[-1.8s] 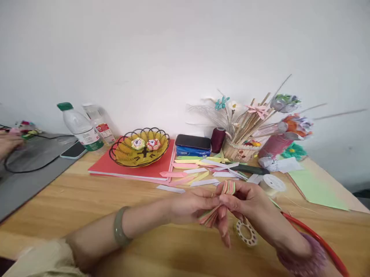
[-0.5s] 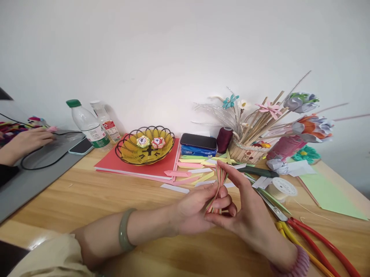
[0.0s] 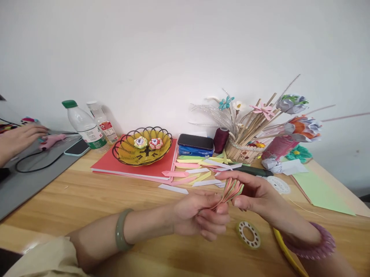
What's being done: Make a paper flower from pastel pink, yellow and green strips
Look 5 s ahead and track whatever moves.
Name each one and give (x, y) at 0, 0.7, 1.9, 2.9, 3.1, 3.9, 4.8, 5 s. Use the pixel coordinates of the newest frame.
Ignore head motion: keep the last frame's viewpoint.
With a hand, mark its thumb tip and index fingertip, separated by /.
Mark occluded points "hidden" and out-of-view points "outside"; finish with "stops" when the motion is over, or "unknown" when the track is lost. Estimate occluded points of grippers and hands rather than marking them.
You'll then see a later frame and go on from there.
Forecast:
bundle of folded pastel paper strips: (225, 195) (219, 191) (204, 197) (200, 194) (200, 195) (201, 197) (214, 188) (217, 180)
left hand: (224, 194)/(214, 211) (219, 194)/(213, 202) (199, 197)/(202, 198) (193, 197)/(197, 191) (193, 196)/(197, 192) (192, 195)/(194, 196) (213, 190)/(213, 193) (221, 185)/(219, 185)
right hand: (231, 199)/(217, 178) (224, 195)/(226, 194) (220, 205)/(210, 200) (223, 205)/(213, 193) (223, 206)/(213, 194) (221, 202)/(213, 199) (225, 190)/(218, 188) (237, 175)/(234, 163)

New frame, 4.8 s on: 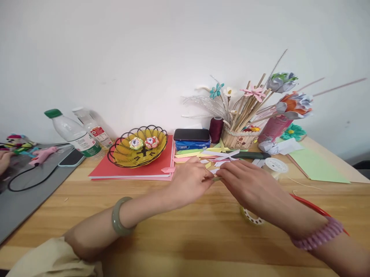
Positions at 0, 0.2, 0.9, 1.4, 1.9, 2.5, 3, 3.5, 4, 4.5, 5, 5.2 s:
bundle of folded pastel paper strips: (214, 178) (216, 170) (216, 179) (216, 180) (203, 157) (205, 159) (209, 173) (206, 168) (205, 163) (205, 163) (201, 154) (201, 154)
left hand: (214, 180)/(214, 183) (220, 174)/(218, 174) (214, 183)/(220, 180) (214, 183)/(216, 182) (205, 161)/(209, 160) (207, 163)/(209, 161) (209, 178)/(214, 180) (207, 170)/(210, 170) (207, 166)/(209, 163) (206, 165)/(209, 162) (204, 155)/(206, 155) (203, 156)/(206, 159)
right hand: (225, 178)/(218, 177) (234, 162)/(230, 150) (218, 173)/(204, 169) (213, 171)/(213, 178) (220, 160)/(221, 155) (204, 173)/(201, 171) (208, 187)/(207, 203) (218, 181)/(205, 180) (246, 138)/(244, 134) (242, 137)/(242, 130) (211, 163)/(206, 163) (202, 165)/(195, 167)

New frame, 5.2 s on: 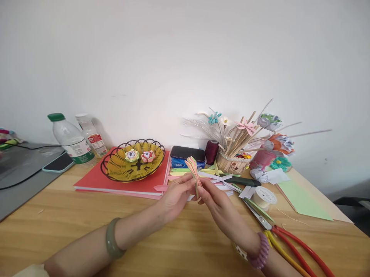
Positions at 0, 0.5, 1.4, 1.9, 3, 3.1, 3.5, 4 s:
bundle of folded pastel paper strips: (196, 177) (202, 193) (201, 199) (202, 197) (207, 199) (208, 199) (216, 193) (222, 185)
left hand: (197, 178)/(200, 182) (201, 197)/(205, 193) (200, 203)/(200, 199) (201, 202)/(201, 198) (205, 206)/(209, 197) (210, 208)/(210, 198) (214, 197)/(213, 197) (218, 186)/(215, 190)
right hand: (196, 188)/(188, 189) (196, 204)/(197, 214) (198, 207)/(193, 209) (198, 206)/(191, 206) (213, 202)/(207, 198) (214, 201)/(208, 197) (220, 194)/(215, 194) (272, 187)/(263, 186)

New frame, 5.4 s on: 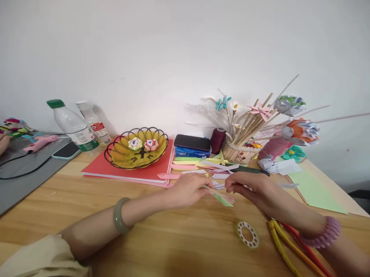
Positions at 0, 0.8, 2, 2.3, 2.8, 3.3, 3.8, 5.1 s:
bundle of folded pastel paper strips: (216, 194) (218, 199) (208, 208) (207, 212) (206, 215) (205, 212) (207, 221) (208, 218)
white spool of cream thread: hidden (268, 225) (279, 238) (267, 209) (241, 202) (234, 194) stops
left hand: (212, 192)/(214, 191) (216, 199)/(216, 200) (205, 208)/(202, 211) (204, 212)/(200, 214) (203, 215)/(199, 216) (203, 213)/(199, 215) (206, 222)/(201, 225) (208, 220)/(204, 221)
right hand: (231, 184)/(232, 194) (222, 187)/(227, 196) (268, 209)/(268, 210) (266, 188)/(264, 189) (249, 194)/(233, 188) (270, 194)/(259, 184) (206, 211)/(198, 205) (204, 208)/(210, 216)

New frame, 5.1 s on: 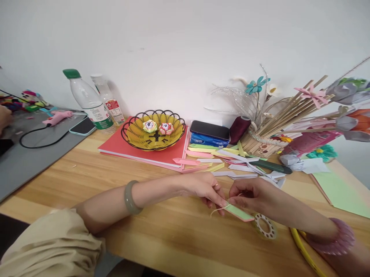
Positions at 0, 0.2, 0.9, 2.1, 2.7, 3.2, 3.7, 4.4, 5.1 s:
bundle of folded pastel paper strips: (230, 208) (231, 209) (232, 208) (240, 183) (240, 177) (236, 179) (231, 190) (246, 198) (240, 178)
left hand: (230, 209)/(227, 210) (232, 210)/(228, 210) (234, 213)/(226, 210) (249, 185)/(234, 186) (236, 177)/(233, 179) (231, 177)/(230, 178) (229, 188)/(228, 187) (244, 203)/(238, 202) (236, 163)/(239, 178)
right hand: (226, 197)/(231, 205) (231, 199)/(234, 205) (223, 193)/(230, 204) (242, 187)/(237, 193) (239, 185)/(236, 194) (242, 196)/(234, 192) (254, 193)/(239, 193) (243, 188)/(246, 196) (246, 177)/(242, 187)

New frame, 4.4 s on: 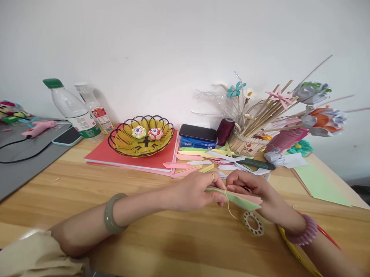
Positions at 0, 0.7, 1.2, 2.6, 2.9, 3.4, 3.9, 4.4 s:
bundle of folded pastel paper strips: (230, 195) (223, 176) (226, 176) (220, 177) (222, 178) (231, 173) (227, 170) (219, 163)
left hand: (228, 200)/(224, 200) (219, 162)/(224, 176) (227, 181)/(225, 195) (217, 169)/(216, 174) (220, 171)/(219, 175) (216, 159)/(227, 177) (225, 175)/(221, 191) (221, 165)/(220, 178)
right hand: (228, 186)/(232, 194) (228, 176)/(227, 185) (229, 178)/(229, 189) (222, 179)/(222, 188) (223, 180)/(217, 181) (232, 175)/(230, 180) (229, 180)/(219, 178) (228, 181)/(226, 176)

